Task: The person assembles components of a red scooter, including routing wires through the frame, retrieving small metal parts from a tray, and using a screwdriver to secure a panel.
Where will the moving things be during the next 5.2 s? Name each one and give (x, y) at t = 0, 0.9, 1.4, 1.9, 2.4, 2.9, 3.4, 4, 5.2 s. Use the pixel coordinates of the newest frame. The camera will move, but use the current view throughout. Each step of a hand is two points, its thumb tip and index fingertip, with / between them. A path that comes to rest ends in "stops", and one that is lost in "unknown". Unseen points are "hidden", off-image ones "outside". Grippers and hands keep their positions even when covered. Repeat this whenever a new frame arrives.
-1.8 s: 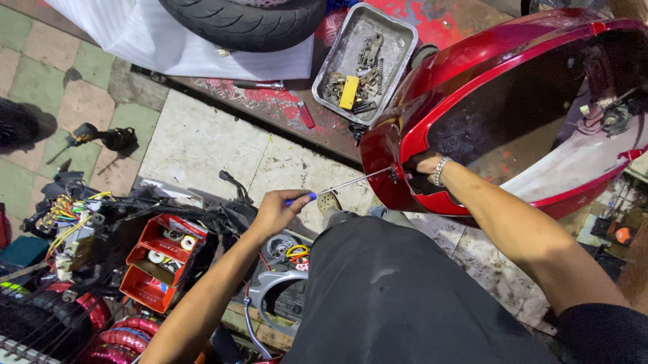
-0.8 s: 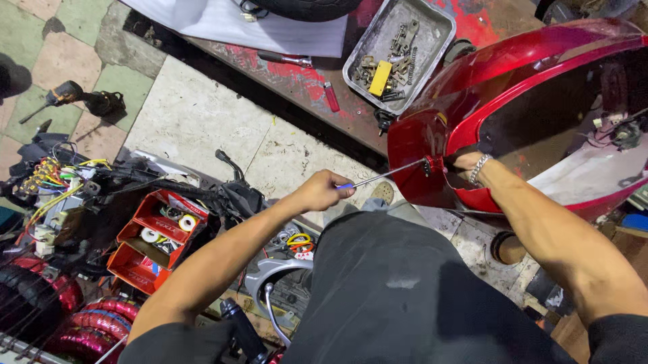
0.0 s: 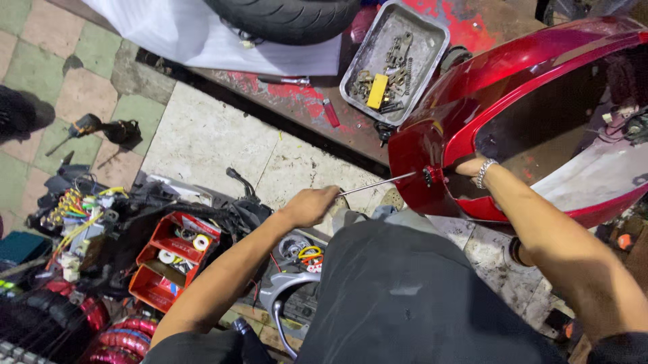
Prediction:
blue-handled screwdriver: (364, 188) (389, 188) (412, 189) (432, 207) (398, 219) (404, 218) (404, 215) (405, 219) (404, 212)
red scooter body shell: (521, 81) (542, 70) (542, 70) (542, 70) (512, 80) (502, 81) (508, 77) (511, 77) (517, 75)
small metal screw: hidden hidden (473, 182) (449, 185) (432, 187) (447, 183) stops
left hand: (334, 205)/(334, 196) (360, 127)/(355, 127) (475, 188)/(469, 183) (456, 198)/(451, 186) (389, 240)/(385, 225) (393, 241)/(383, 231) (394, 239)/(383, 229) (395, 242)/(385, 234) (391, 232)/(383, 224)
right hand: (447, 167)/(452, 166) (521, 178)/(528, 169) (486, 185)/(469, 191) (497, 174)/(485, 174) (445, 183)/(438, 181) stops

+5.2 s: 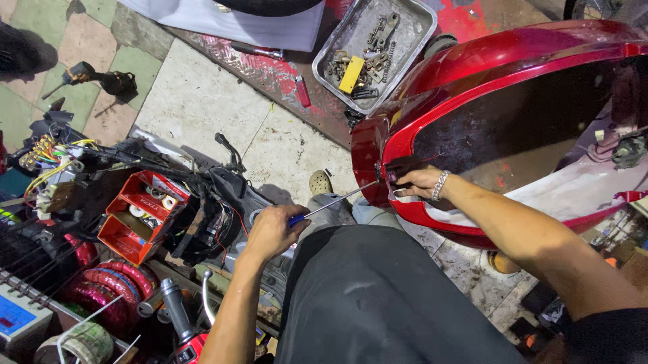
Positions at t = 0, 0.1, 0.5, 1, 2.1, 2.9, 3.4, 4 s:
blue-handled screwdriver: (328, 205) (327, 205) (327, 204) (332, 209) (320, 201) (314, 195) stops
left hand: (309, 223)/(306, 214) (310, 222)/(307, 212) (308, 222)/(305, 212) (311, 232)/(307, 227) (286, 213)/(287, 205) (283, 207)/(282, 201) (283, 206)/(280, 199) (284, 209)/(284, 205)
right hand: (399, 181)/(392, 175) (399, 181)/(392, 175) (398, 181)/(391, 174) (398, 181)/(391, 174) (396, 185)/(395, 184) (399, 186)/(396, 182) (398, 185)/(400, 185) (398, 184)/(400, 186)

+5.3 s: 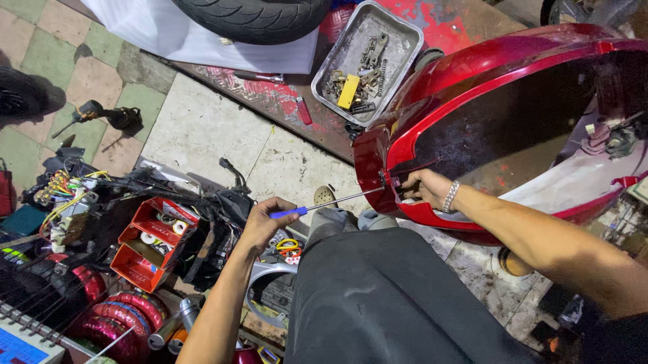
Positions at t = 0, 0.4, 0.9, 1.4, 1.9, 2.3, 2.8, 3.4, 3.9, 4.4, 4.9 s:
left hand: (297, 216)/(296, 210) (297, 213)/(297, 208) (298, 219)/(301, 207) (303, 211)/(305, 200) (297, 204)/(303, 209) (300, 213)/(296, 206) (299, 217)/(299, 203) (298, 212)/(307, 231) (300, 216)/(298, 231) (298, 205)/(300, 225) (301, 220)/(306, 211)
right hand: (406, 184)/(400, 185) (404, 159)/(393, 178) (404, 162)/(392, 179) (414, 169)/(404, 183) (410, 166)/(405, 182) (402, 163)/(391, 179) (403, 162)/(394, 180) (403, 160)/(398, 177) (401, 162)/(397, 176) (404, 166)/(403, 175) (398, 168)/(400, 178)

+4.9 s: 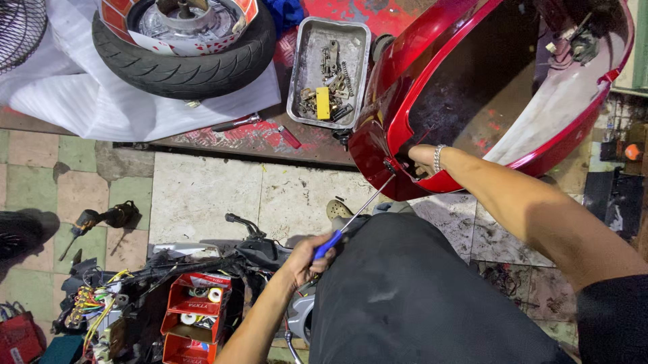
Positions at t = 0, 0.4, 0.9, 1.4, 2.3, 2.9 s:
blue-handled screwdriver: (349, 222) (347, 217) (352, 220) (352, 218) (317, 117) (358, 63)
red scooter body shell: (439, 42) (439, 43) (437, 47) (437, 43) (453, 29) outside
left hand: (333, 235)/(333, 226) (326, 228)/(333, 229) (336, 231)/(339, 237) (332, 233)/(345, 242) (321, 141)/(313, 142) (415, 73)/(393, 65)
right hand: (397, 153)/(403, 162) (398, 153)/(403, 160) (398, 154)/(401, 161) (397, 152)/(402, 157) (434, 125)/(439, 122) (586, 88)/(641, 40)

